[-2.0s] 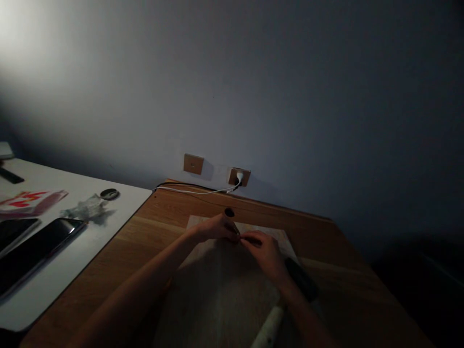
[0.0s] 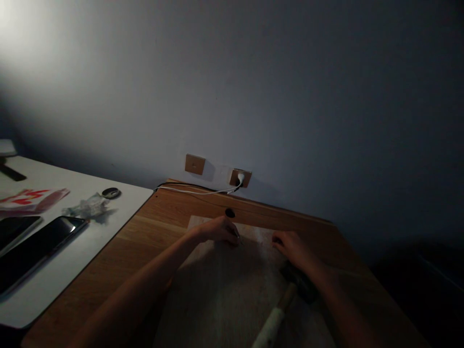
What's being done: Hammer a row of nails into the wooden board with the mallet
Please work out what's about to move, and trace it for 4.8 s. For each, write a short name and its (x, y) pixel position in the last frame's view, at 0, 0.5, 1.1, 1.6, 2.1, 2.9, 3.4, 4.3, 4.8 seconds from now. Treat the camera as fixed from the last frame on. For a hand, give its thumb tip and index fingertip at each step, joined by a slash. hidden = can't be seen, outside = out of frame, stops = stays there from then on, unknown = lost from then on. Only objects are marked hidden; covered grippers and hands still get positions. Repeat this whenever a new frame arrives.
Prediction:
black-headed mallet with pale handle: (280, 310) (280, 310) (280, 310) (280, 310) (280, 310) (280, 310) (280, 310) (280, 317) (260, 313)
bunch of small metal nails: (237, 234) (240, 253) hidden hidden (241, 250) (245, 252) hidden hidden hidden
left hand: (240, 245)/(238, 244) (235, 258)/(239, 258) (235, 257)/(240, 258) (234, 255)/(240, 257) (234, 253)/(240, 256) (233, 254)/(239, 254) (233, 276)/(242, 260) (246, 286)/(254, 281) (243, 276)/(257, 269)
right hand: (274, 243)/(270, 247) (254, 263)/(247, 262) (244, 259)/(244, 257) (245, 258)/(245, 256) (248, 258)/(244, 256) (244, 262)/(239, 254) (243, 262)/(239, 254) (282, 302)/(276, 287) (252, 285)/(247, 271)

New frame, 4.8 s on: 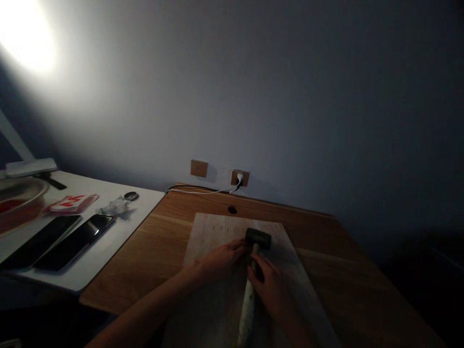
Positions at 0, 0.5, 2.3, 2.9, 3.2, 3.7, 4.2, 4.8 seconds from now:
black-headed mallet with pale handle: (251, 278) (245, 277) (245, 277) (256, 277) (288, 283) (303, 279) (303, 278) (302, 275)
small metal nail: hidden hidden hidden (236, 242) (248, 238) (266, 233) (268, 233) (271, 234)
left hand: (242, 259)/(254, 253) (190, 301)/(200, 282) (184, 287)/(193, 269) (225, 245)/(231, 243) (236, 247)/(244, 242) (263, 241)/(270, 240) (265, 243)/(274, 242) (266, 244)/(274, 239)
right hand: (250, 266)/(247, 257) (293, 279)/(292, 270) (282, 280)/(275, 271) (247, 272)/(245, 267) (282, 290)/(274, 279) (294, 286)/(297, 271) (295, 286)/(297, 274) (293, 274)/(300, 270)

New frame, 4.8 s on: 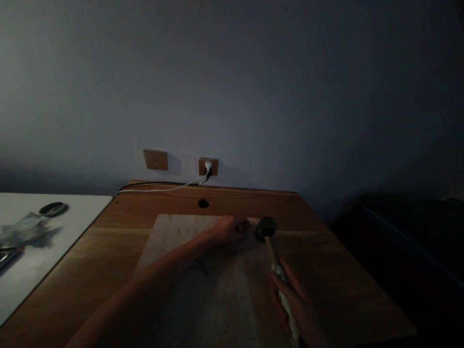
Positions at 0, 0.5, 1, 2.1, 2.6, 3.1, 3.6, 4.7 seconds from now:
black-headed mallet with pale handle: (278, 271) (267, 269) (264, 271) stops
left hand: (240, 236)/(248, 228) (241, 236)/(250, 222) (241, 236)/(250, 221) (241, 236)/(249, 223) (241, 235)/(248, 222) (212, 273)/(211, 261) (226, 237)/(227, 234) (229, 232)/(237, 232)
right hand: (268, 268)/(274, 256) (262, 271)/(267, 249) (261, 275)/(263, 251) (261, 276)/(265, 250) (262, 273)/(265, 249) stops

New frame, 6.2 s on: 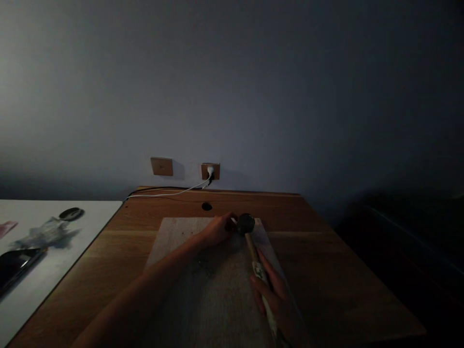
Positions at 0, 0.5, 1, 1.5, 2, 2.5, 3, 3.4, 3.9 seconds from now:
black-headed mallet with pale handle: (260, 269) (261, 268) (260, 269) (255, 263) (251, 264) (247, 267) (244, 269) (245, 268) (248, 266)
small metal nail: (234, 220) (237, 233) hidden hidden hidden hidden hidden hidden hidden
left hand: (231, 234)/(239, 222) (201, 265)/(210, 261) (221, 233)/(228, 231) (223, 233)/(228, 231) (220, 234)/(227, 233) (223, 235)/(228, 225) (224, 234)/(229, 220) (223, 235)/(228, 221) (201, 248)/(205, 244)

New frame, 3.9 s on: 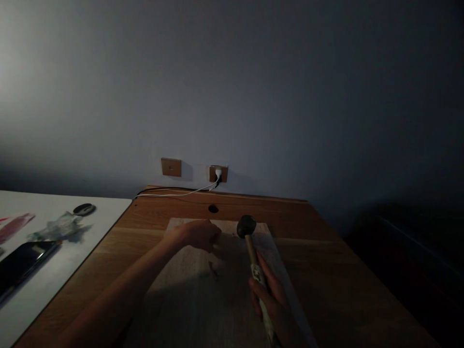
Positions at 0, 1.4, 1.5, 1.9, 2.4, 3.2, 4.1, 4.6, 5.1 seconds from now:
black-headed mallet with pale handle: (256, 271) (253, 270) (250, 269) (245, 270) stops
left hand: (208, 250)/(212, 246) (219, 235)/(228, 234) (220, 236)/(227, 231) (218, 237)/(227, 224) (220, 237)/(227, 226) (218, 236)/(227, 227) (207, 265)/(214, 251) (206, 233)/(212, 234) (207, 233)/(215, 234)
right hand: (251, 273)/(252, 252) (247, 273)/(247, 250) (244, 272)/(245, 249) (240, 273)/(241, 252) (238, 275)/(240, 253) (238, 276)/(238, 254) (241, 275)/(242, 252) stops

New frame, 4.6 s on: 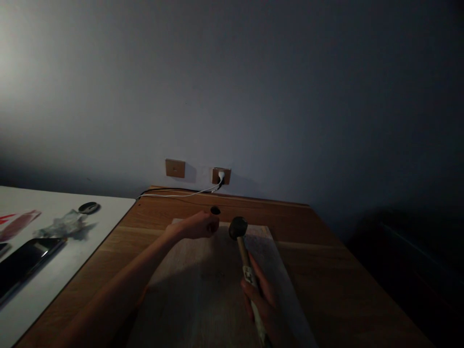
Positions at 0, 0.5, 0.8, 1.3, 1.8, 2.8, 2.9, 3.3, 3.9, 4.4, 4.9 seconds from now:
black-headed mallet with pale handle: (248, 273) (247, 273) (246, 272) (235, 273) (235, 274) (240, 272) (241, 272) (243, 271) (238, 271) (226, 272) (224, 274)
left hand: (208, 235)/(214, 236) (209, 235)/(216, 236) (210, 236)/(217, 237) (212, 237)/(219, 227) (210, 238)/(219, 228) (217, 283)/(221, 277) (216, 283)/(220, 279) (204, 237)/(210, 238) (203, 237)/(208, 235) (203, 237)/(212, 225) (205, 237)/(212, 226)
right hand: (243, 274)/(242, 254) (243, 274)/(244, 253) (242, 276)/(243, 255) (230, 277)/(233, 256) (229, 278)/(232, 256) unknown

